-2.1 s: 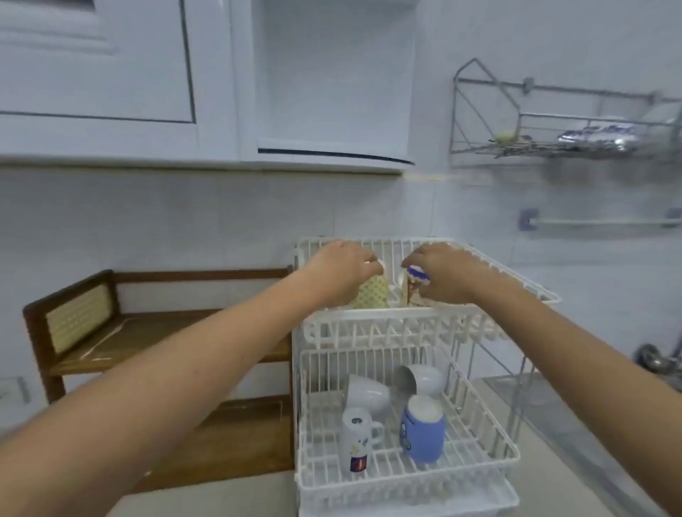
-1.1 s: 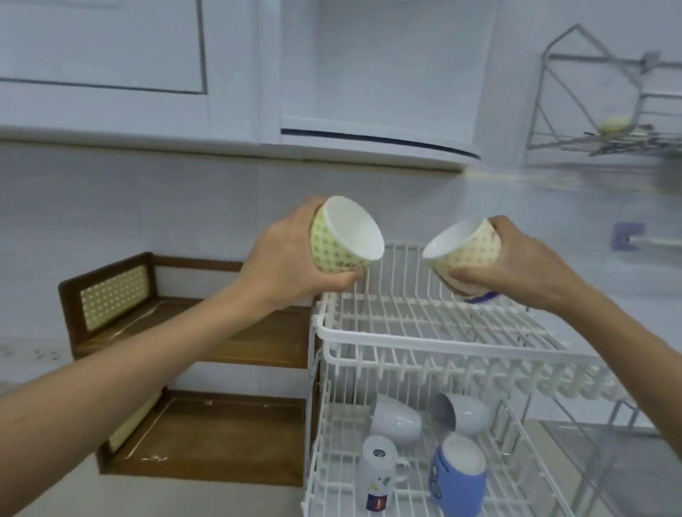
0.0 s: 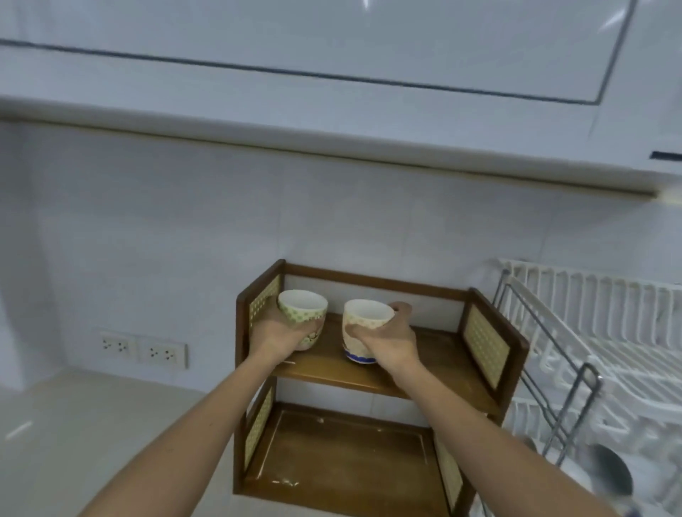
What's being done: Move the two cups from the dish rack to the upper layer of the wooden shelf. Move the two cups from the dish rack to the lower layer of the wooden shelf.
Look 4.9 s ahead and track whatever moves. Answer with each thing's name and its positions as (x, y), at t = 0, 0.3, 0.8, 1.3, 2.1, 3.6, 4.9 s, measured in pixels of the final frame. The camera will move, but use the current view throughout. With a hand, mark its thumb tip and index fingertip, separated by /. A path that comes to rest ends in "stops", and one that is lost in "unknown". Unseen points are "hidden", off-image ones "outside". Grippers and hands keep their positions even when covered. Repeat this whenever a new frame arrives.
slim white mug with red and blue logo: outside outside outside outside outside (292, 439) (291, 434)
blue cartoon face mug: outside outside outside outside outside (336, 449) (339, 436)
left hand: (323, 317)/(286, 299) (322, 321)/(288, 301) (340, 363)/(313, 324) outside outside/(579, 489) (307, 454)/(283, 432) outside
right hand: (346, 325)/(387, 305) (348, 325)/(386, 301) (401, 402)/(421, 361) outside outside/(635, 501) (317, 464)/(350, 421) outside

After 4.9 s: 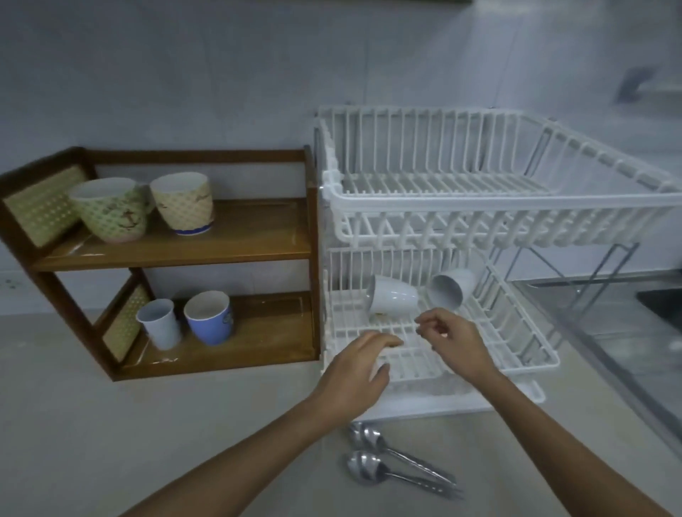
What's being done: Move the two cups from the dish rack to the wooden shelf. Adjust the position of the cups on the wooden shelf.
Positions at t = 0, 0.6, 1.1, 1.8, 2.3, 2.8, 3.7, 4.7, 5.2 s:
small white Jotun mug: (392, 296) (391, 297) (386, 303) (353, 404) (183, 374) (196, 340) (257, 320) (255, 313) (255, 313)
large white Jotun mug: (453, 289) (449, 288) (444, 283) (473, 365) (222, 299) (245, 200) (216, 196) stops
left hand: (387, 361)/(401, 341) (395, 286)/(378, 306) (399, 282)/(372, 302) (357, 407)/(354, 362) (196, 362)/(178, 336) (218, 336)/(183, 303) (272, 327)/(250, 301) (121, 187)/(133, 158) (136, 203)/(116, 177)
right hand: (423, 330)/(416, 326) (459, 308)/(442, 268) (431, 305)/(434, 272) (505, 379)/(430, 343) (183, 303)/(251, 249) (215, 194)/(276, 180) (252, 422)/(277, 381) (143, 169)/(164, 152) (176, 213)/(172, 171)

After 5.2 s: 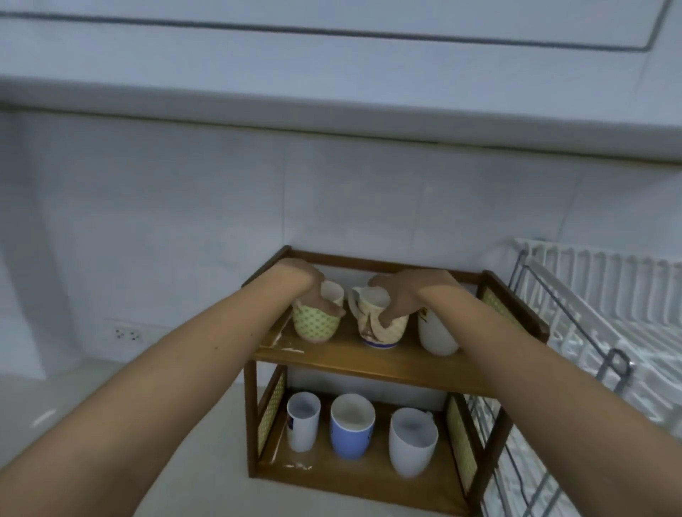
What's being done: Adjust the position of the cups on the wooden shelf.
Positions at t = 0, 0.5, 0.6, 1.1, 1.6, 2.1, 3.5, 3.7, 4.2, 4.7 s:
large white Jotun mug: (438, 328) (438, 328) (438, 328) (438, 328) (462, 324) stops
left hand: (347, 310)/(320, 278) (331, 310)/(328, 274) (336, 309)/(317, 281) (341, 301)/(323, 277) (409, 316)/(388, 284) (406, 318)/(386, 286) (305, 424)/(319, 397) (315, 418)/(311, 406) (304, 421)/(317, 400) (336, 425)/(339, 388)
right hand: (380, 325)/(370, 281) (374, 322)/(368, 284) (376, 323)/(368, 284) (380, 321)/(370, 275) (460, 327)/(428, 303) (455, 329)/(435, 287) (339, 441)/(351, 387) (357, 443)/(345, 391) (344, 435)/(339, 395) (373, 421)/(383, 397)

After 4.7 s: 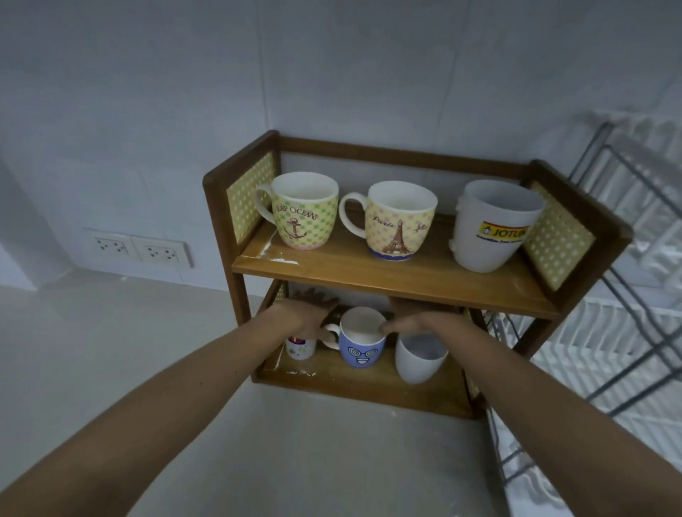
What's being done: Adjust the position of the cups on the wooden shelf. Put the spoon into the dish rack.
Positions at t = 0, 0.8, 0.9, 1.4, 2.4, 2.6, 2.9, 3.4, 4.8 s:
small white Jotun mug: (420, 356) (430, 350) (432, 351) (428, 352) (437, 352) stops
metal spoon: hidden hidden hidden hidden outside outside outside outside (512, 404)
metal spoon: hidden hidden hidden hidden outside outside outside outside (591, 414)
left hand: (339, 337)/(342, 300) (376, 350)/(369, 305) (376, 349)/(370, 307) (375, 350)/(372, 303) outside outside outside outside (540, 410)/(528, 408)
right hand: (379, 334)/(391, 309) (420, 360)/(410, 318) (426, 363)/(408, 323) (425, 362)/(406, 317) outside outside outside outside (589, 421)/(599, 423)

